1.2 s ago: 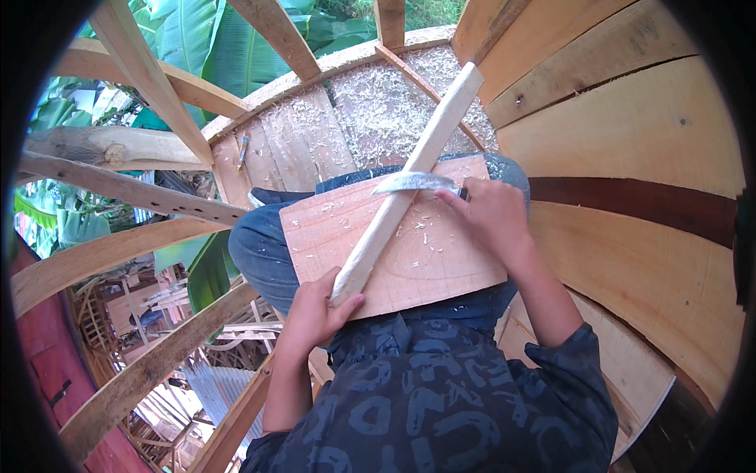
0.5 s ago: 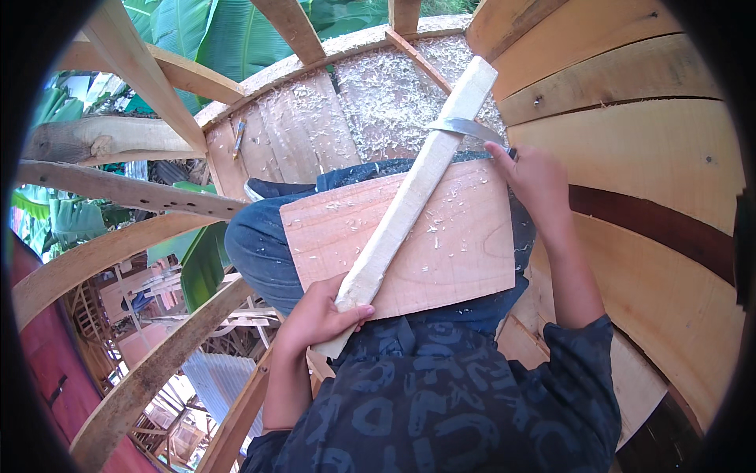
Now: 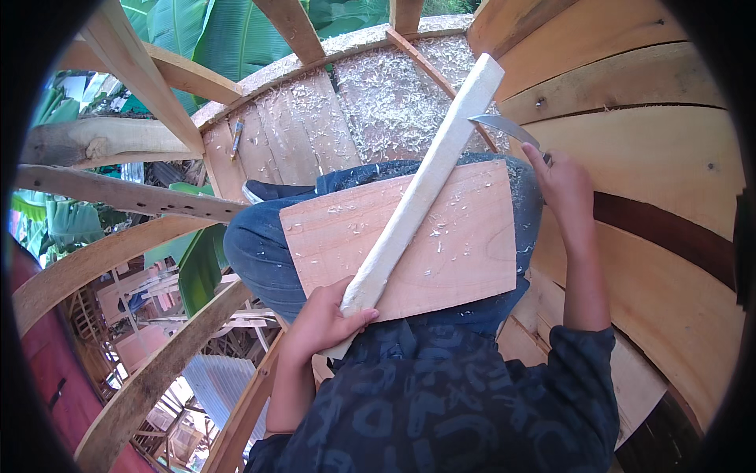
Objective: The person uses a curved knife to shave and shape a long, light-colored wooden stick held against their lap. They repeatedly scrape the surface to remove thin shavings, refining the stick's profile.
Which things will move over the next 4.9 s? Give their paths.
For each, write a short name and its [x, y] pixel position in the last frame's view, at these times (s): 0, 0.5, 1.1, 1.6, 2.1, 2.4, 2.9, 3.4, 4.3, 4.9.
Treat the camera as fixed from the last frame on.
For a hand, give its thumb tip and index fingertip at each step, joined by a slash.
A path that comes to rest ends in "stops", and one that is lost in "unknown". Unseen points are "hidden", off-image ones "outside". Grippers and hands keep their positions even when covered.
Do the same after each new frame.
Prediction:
long pale wooden stick: [421, 193] [421, 189] [412, 183] [414, 185] [416, 194] [418, 191] [419, 196] [420, 199] [428, 204] [428, 208]
curved knife: [515, 130] [489, 118] [474, 132] [471, 125] [451, 163] [485, 130] [451, 163] [460, 151] [483, 130] [449, 190]
right hand: [522, 145]/[546, 173] [493, 131]/[523, 157] [486, 146]/[516, 166] [481, 139]/[514, 158] [460, 172]/[501, 182] [496, 144]/[532, 169] [458, 176]/[500, 184] [473, 154]/[512, 165] [481, 152]/[524, 172] [459, 203]/[506, 199]

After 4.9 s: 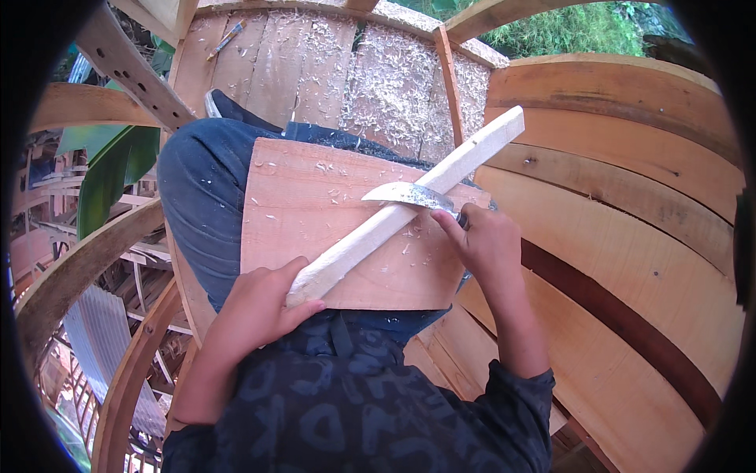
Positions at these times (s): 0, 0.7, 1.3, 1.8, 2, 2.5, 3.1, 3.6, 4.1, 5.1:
long pale wooden stick: [405, 206] [408, 209] [405, 211] [405, 211] [405, 210] [404, 213] [407, 214] [403, 216] [400, 216] [387, 217]
curved knife: [423, 196] [423, 199] [447, 197] [432, 203] [442, 194] [474, 174] [437, 193] [445, 196] [479, 179] [410, 208]
left hand: [319, 305]/[303, 264] [319, 307]/[306, 268] [317, 308]/[301, 275] [319, 307]/[304, 271] [321, 308]/[307, 270] [322, 309]/[307, 269] [324, 306]/[310, 270] [321, 308]/[305, 277] [324, 305]/[311, 274] [305, 324]/[293, 290]
right hand: [433, 213]/[469, 226] [446, 236]/[457, 232] [454, 226]/[472, 242] [443, 233]/[465, 249] [459, 218]/[478, 235] [471, 210]/[488, 225] [451, 225]/[469, 242] [454, 229]/[472, 246] [483, 210]/[497, 231] [430, 251]/[445, 237]

